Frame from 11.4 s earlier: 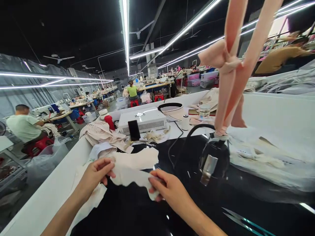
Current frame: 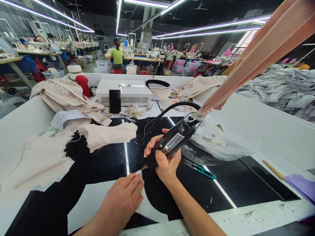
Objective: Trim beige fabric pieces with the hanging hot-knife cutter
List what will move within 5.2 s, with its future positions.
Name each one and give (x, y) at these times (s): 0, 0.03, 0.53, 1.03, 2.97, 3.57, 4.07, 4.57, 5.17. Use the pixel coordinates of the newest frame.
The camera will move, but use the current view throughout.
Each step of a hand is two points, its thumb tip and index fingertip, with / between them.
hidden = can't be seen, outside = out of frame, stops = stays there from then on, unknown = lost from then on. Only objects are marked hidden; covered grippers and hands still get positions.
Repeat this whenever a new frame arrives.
beige curved fabric piece: (98, 199) (98, 199) (98, 199) (99, 198) (90, 193) (95, 196) (94, 195) stops
black hot-knife cutter: (172, 142) (172, 142) (171, 143) (171, 142) (177, 150) (207, 182) (201, 173) (203, 180) (205, 175)
left hand: (142, 192)/(144, 181) (142, 192)/(144, 181) (142, 191)/(143, 181) (143, 191)/(144, 182) (126, 185)/(131, 175) (140, 207)/(143, 199) (140, 205)/(144, 197) (139, 205)/(143, 196) (137, 203)/(143, 195)
right hand: (155, 149)/(163, 132) (156, 148)/(164, 132) (155, 151)/(164, 134) (154, 149)/(163, 133) (165, 162)/(176, 151) (188, 203)/(190, 165) (178, 183)/(189, 159) (180, 191)/(190, 164) (182, 185)/(193, 161)

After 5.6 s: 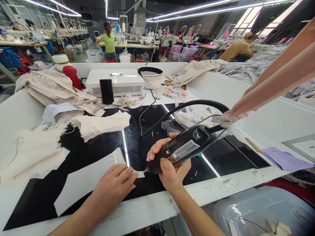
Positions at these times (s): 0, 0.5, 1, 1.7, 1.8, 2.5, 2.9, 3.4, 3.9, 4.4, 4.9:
black hot-knife cutter: (181, 148) (186, 154) (184, 154) (183, 154) (182, 149) (165, 142) (173, 145) (175, 147) (169, 149) (172, 149) (180, 150)
right hand: (160, 156)/(170, 136) (164, 161)/(174, 139) (161, 163)/(171, 140) (161, 162)/(171, 140) (161, 157)/(172, 137) (145, 149)/(156, 132) (154, 152)/(165, 133) (154, 156)/(163, 135) (149, 159)/(160, 137) (152, 157)/(162, 137) (159, 159)/(169, 138)

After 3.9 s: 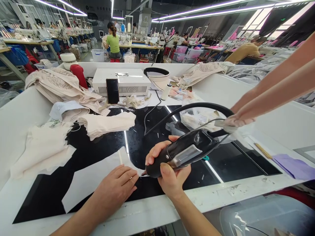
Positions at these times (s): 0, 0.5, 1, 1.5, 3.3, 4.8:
beige curved fabric piece: (95, 175) (95, 175) (96, 175) (96, 175) (128, 167) (112, 185)
black hot-knife cutter: (182, 152) (185, 152) (193, 154) (191, 153) (176, 149) (181, 145)
left hand: (137, 185)/(139, 176) (136, 185)/(140, 177) (136, 185)/(139, 177) (136, 185)/(139, 177) (123, 176)/(130, 171) (131, 180)/(137, 165)
right hand: (160, 161)/(170, 139) (163, 160)/(173, 139) (170, 161)/(180, 140) (169, 161)/(180, 141) (156, 159)/(167, 148) (165, 150)/(170, 139)

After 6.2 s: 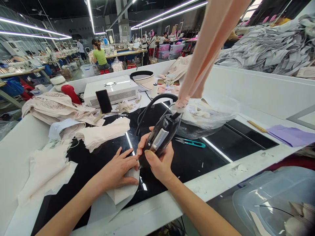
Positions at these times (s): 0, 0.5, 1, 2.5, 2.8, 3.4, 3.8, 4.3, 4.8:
beige curved fabric piece: (118, 194) (117, 193) (117, 193) (116, 194) (116, 194) (124, 169) (115, 190) (114, 192) (115, 193)
black hot-knife cutter: (160, 138) (159, 137) (161, 139) (159, 147) (158, 145) (162, 138) (160, 147) (176, 154) (165, 141)
left hand: (137, 183)/(138, 172) (135, 182)/(134, 174) (135, 184)/(135, 174) (134, 186)/(140, 170) (134, 185)/(138, 169) (121, 186)/(131, 182) (124, 169)/(132, 165) (124, 171)/(130, 167) (124, 173)/(130, 168)
right hand: (143, 149)/(149, 138) (143, 148)/(150, 134) (143, 150)/(150, 138) (142, 160)/(148, 142) (141, 158)/(148, 140) (145, 150)/(152, 136) (145, 162)/(149, 142) (158, 167)/(160, 144) (151, 153)/(154, 133)

